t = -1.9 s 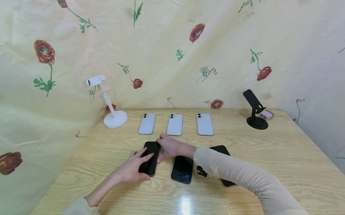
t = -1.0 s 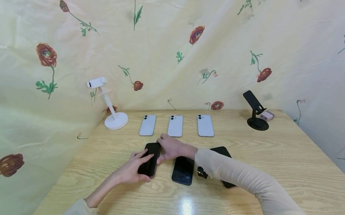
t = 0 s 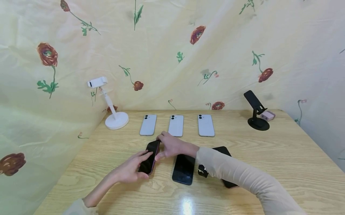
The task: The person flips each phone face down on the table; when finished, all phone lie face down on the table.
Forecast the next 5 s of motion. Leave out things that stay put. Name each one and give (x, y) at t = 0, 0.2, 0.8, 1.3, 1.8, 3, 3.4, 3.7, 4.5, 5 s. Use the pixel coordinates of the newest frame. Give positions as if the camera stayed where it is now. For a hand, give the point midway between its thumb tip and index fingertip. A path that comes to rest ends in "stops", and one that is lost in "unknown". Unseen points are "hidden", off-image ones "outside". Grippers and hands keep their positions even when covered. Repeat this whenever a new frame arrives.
pink smartphone: (149, 158) (150, 157) (149, 155) (148, 155) (148, 154) (143, 155) (142, 156) (141, 156) stops
left hand: (157, 164) (156, 163) (154, 160) (153, 160) (152, 160) (149, 158) (147, 158) (145, 158) (143, 158) (141, 158)
right hand: (161, 150) (161, 149) (158, 149) (156, 150) (156, 150) (151, 148) (149, 147) (147, 145) (148, 152) (149, 152)

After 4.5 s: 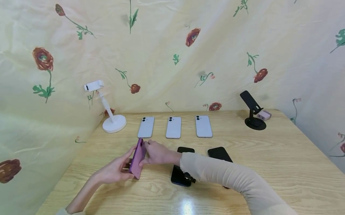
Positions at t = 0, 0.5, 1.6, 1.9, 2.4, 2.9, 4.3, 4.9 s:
left hand: (141, 160) (139, 160) (137, 162) (137, 162) (137, 166) (137, 167) (170, 167) (188, 170)
right hand: (146, 154) (147, 154) (148, 155) (149, 155) (150, 156) (150, 156) (194, 150) (197, 157)

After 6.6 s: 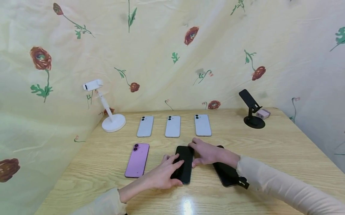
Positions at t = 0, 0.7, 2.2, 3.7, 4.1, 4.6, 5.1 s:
blue smartphone: (183, 164) (182, 163) (178, 158) (174, 158) stops
left hand: (190, 171) (188, 170) (184, 164) (179, 162) (179, 162) (177, 162) (176, 162)
right hand: (195, 156) (194, 154) (188, 150) (182, 149) (181, 151) (180, 154) (180, 158)

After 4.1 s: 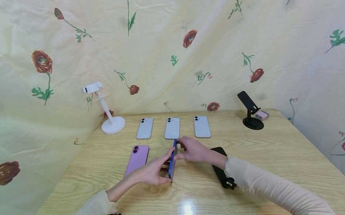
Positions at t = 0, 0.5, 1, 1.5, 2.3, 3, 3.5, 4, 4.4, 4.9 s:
left hand: (178, 163) (177, 163) (176, 164) (175, 163) (170, 164) (169, 164) (169, 166) stops
right hand: (180, 152) (179, 156) (180, 160) (180, 159) stops

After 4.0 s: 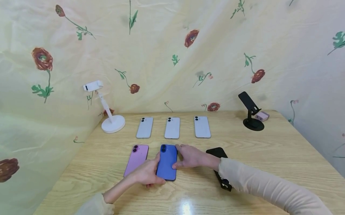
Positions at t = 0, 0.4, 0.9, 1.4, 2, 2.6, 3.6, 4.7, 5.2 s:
left hand: (168, 166) (168, 166) (168, 167) (168, 167) (168, 167) (168, 167) (196, 168) (233, 174) (233, 178)
right hand: (179, 156) (179, 156) (179, 156) (179, 156) (179, 156) (179, 156) (209, 145) (235, 158) (234, 160)

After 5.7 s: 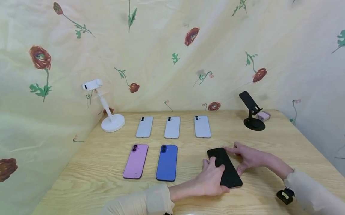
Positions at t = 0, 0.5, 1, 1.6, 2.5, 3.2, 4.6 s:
smartphone with pinkish-purple edges: (225, 167) (225, 168) (225, 167) (224, 166) (223, 165) (221, 163) (216, 162)
left hand: (233, 178) (233, 178) (233, 178) (233, 174) (233, 172) (232, 173) (227, 171)
right hand: (235, 160) (235, 161) (236, 160) (235, 159) (232, 156) (230, 154) (222, 154)

